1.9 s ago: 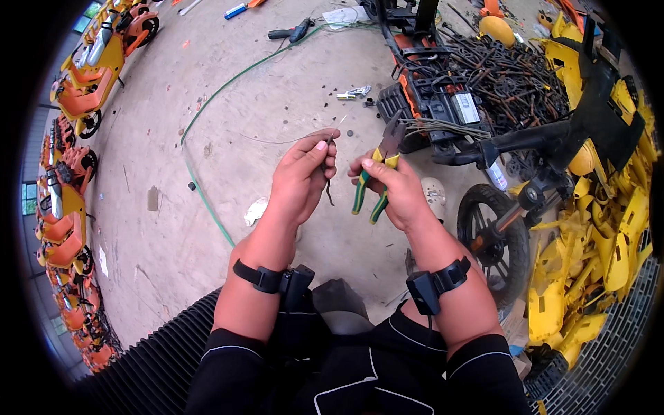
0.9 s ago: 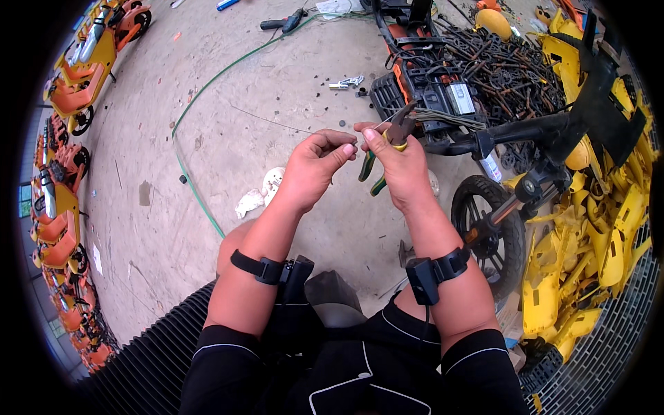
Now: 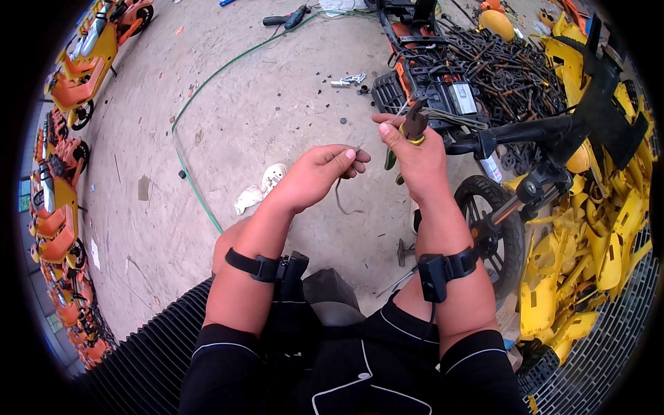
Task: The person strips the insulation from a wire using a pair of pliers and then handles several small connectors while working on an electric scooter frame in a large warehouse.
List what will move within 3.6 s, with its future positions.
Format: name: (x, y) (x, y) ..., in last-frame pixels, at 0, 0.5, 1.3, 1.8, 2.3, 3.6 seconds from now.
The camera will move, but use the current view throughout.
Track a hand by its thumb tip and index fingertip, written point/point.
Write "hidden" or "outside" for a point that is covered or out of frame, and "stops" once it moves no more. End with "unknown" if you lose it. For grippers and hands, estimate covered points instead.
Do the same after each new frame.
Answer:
pliers with green and yellow handles: (411, 135) (414, 137) (417, 134) (425, 133) (434, 129) (447, 125)
short thin stranded wire: (338, 183) (337, 152) (341, 154) (347, 153) (346, 146) (341, 144)
left hand: (356, 155)/(364, 157) (353, 154)/(347, 148) (349, 157)/(346, 151) (346, 160)/(345, 155) (340, 139)/(332, 124) (344, 155)/(347, 162)
right hand: (384, 128)/(382, 126) (386, 130)/(384, 129) (389, 128)/(386, 124) (398, 126)/(395, 124) (408, 119)/(407, 122) (421, 114)/(417, 115)

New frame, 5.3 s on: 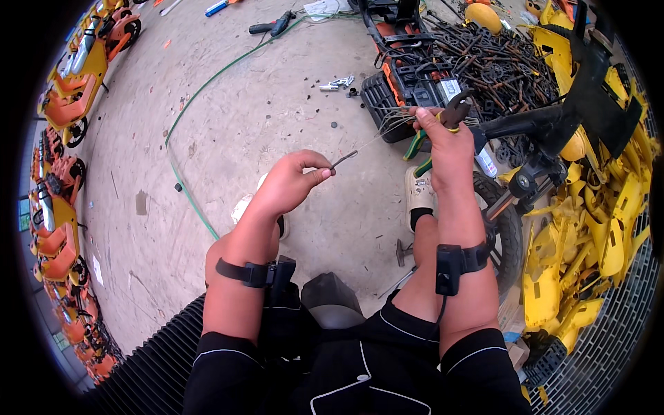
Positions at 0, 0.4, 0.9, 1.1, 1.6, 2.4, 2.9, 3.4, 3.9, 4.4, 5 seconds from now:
short thin stranded wire: (336, 163) (326, 154) (332, 153) (326, 158) (335, 151) (319, 148) (344, 165) (343, 162) (343, 166) (319, 193) (329, 161)
left hand: (333, 173)/(333, 171) (327, 162)/(316, 160) (326, 162)/(326, 156) (324, 162)/(317, 157) (329, 152)/(331, 161) (329, 151)/(323, 134) (339, 174)/(337, 168) (342, 169)/(344, 171) (344, 174)/(337, 168) (343, 163)/(349, 166) (344, 169)/(342, 165)

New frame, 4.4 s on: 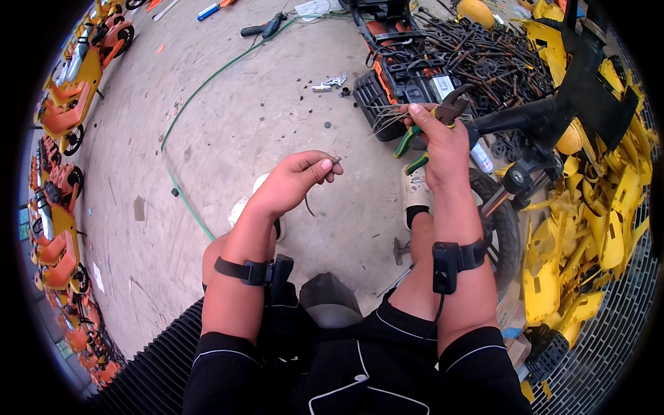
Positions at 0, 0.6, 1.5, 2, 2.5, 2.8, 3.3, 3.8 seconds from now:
pliers with green and yellow handles: (440, 119) (440, 118) (441, 117) (441, 117) (449, 116) stops
short thin stranded wire: (309, 195) (318, 163) (334, 166) (323, 172) (334, 168) (331, 163) (329, 167) (318, 161)
left hand: (332, 164)/(339, 167) (334, 170)/(332, 166) (331, 170)/(334, 174) (332, 178)/(324, 172) (329, 169)/(334, 171) (325, 169)/(320, 165) (329, 163)/(337, 174) (326, 165)/(324, 161)
right hand: (414, 107)/(409, 108) (414, 105)/(410, 106) (418, 104)/(414, 106) (416, 103)/(412, 106) (424, 102)/(420, 105) (428, 102)/(423, 103) (432, 102)/(428, 104) (433, 102)/(429, 102)

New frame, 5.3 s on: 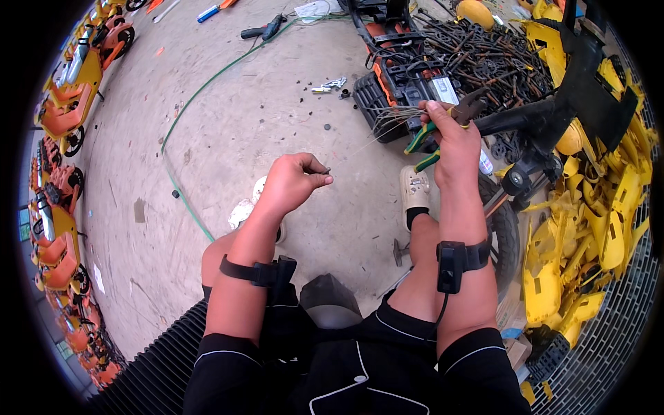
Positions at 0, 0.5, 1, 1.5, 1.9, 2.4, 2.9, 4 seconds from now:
pliers with green and yellow handles: (455, 117) (458, 118) (455, 117) (458, 117) (456, 116) (457, 116) (455, 117) (350, 148)
short thin stranded wire: (323, 172) (315, 200) (318, 174) (328, 187) (323, 172) (305, 199) (316, 182) (290, 189)
left hand: (330, 178)/(323, 173) (333, 182)/(339, 184) (333, 181)/(319, 174) (332, 182)/(334, 184) (330, 176)/(323, 171) (329, 168)/(336, 172) (327, 167)/(329, 167) (288, 151)/(296, 147)
right hand: (432, 103)/(428, 105) (436, 103)/(432, 101) (432, 101)/(429, 102) (439, 101)/(435, 100) (434, 100)/(431, 102) (436, 100)/(433, 100) (435, 98)/(433, 100) (339, 151)/(332, 140)

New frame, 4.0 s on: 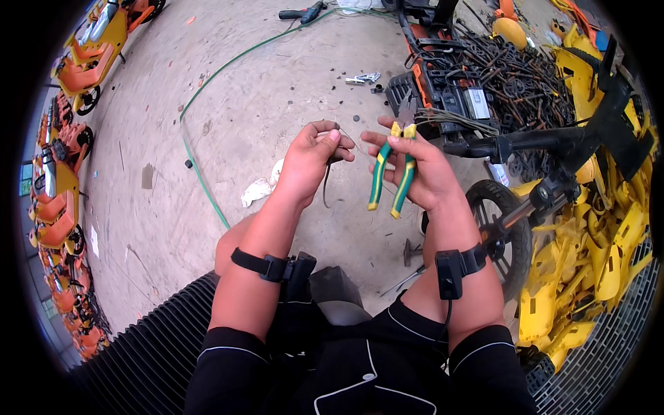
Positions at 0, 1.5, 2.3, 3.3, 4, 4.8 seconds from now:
pliers with green and yellow handles: (400, 138) (362, 172) (361, 170) (368, 168) (368, 164) (374, 158)
short thin stranded wire: (329, 169) (333, 143) (331, 155) (338, 152) (337, 163) (339, 155)
left hand: (336, 131)/(341, 128) (339, 132)/(337, 130) (339, 131)/(336, 128) (349, 144)/(345, 141) (350, 144)/(346, 142) (346, 143)/(350, 150)
right hand: (392, 138)/(381, 128) (360, 191)/(345, 178) (366, 192)/(343, 178) (369, 189)/(354, 174) (369, 183)/(362, 174) (378, 173)/(372, 166)

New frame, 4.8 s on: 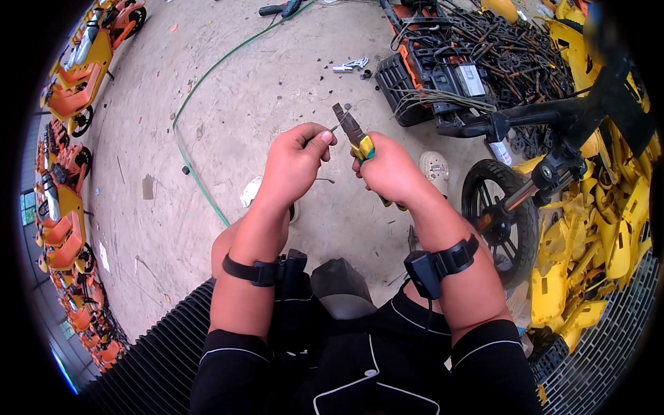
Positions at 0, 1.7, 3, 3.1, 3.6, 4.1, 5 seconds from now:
pliers with green and yellow handles: (361, 147) (371, 138) (392, 122) (394, 122) (443, 115) (366, 154) (354, 153)
short thin stranded wire: (323, 148) (314, 139) (312, 146) (308, 147) (239, 175) (281, 157) (318, 148)
left hand: (328, 135)/(333, 142) (317, 132)/(321, 141) (307, 148)/(311, 158) (305, 150)/(309, 159) (242, 145)/(249, 152) (281, 124)/(292, 129) (322, 141)/(332, 134)
right hand: (367, 162)/(360, 156) (368, 161)/(357, 147) (389, 142)/(381, 131) (393, 143)/(383, 128) (433, 130)/(427, 112) (364, 178)/(352, 156) (357, 182)/(342, 161)

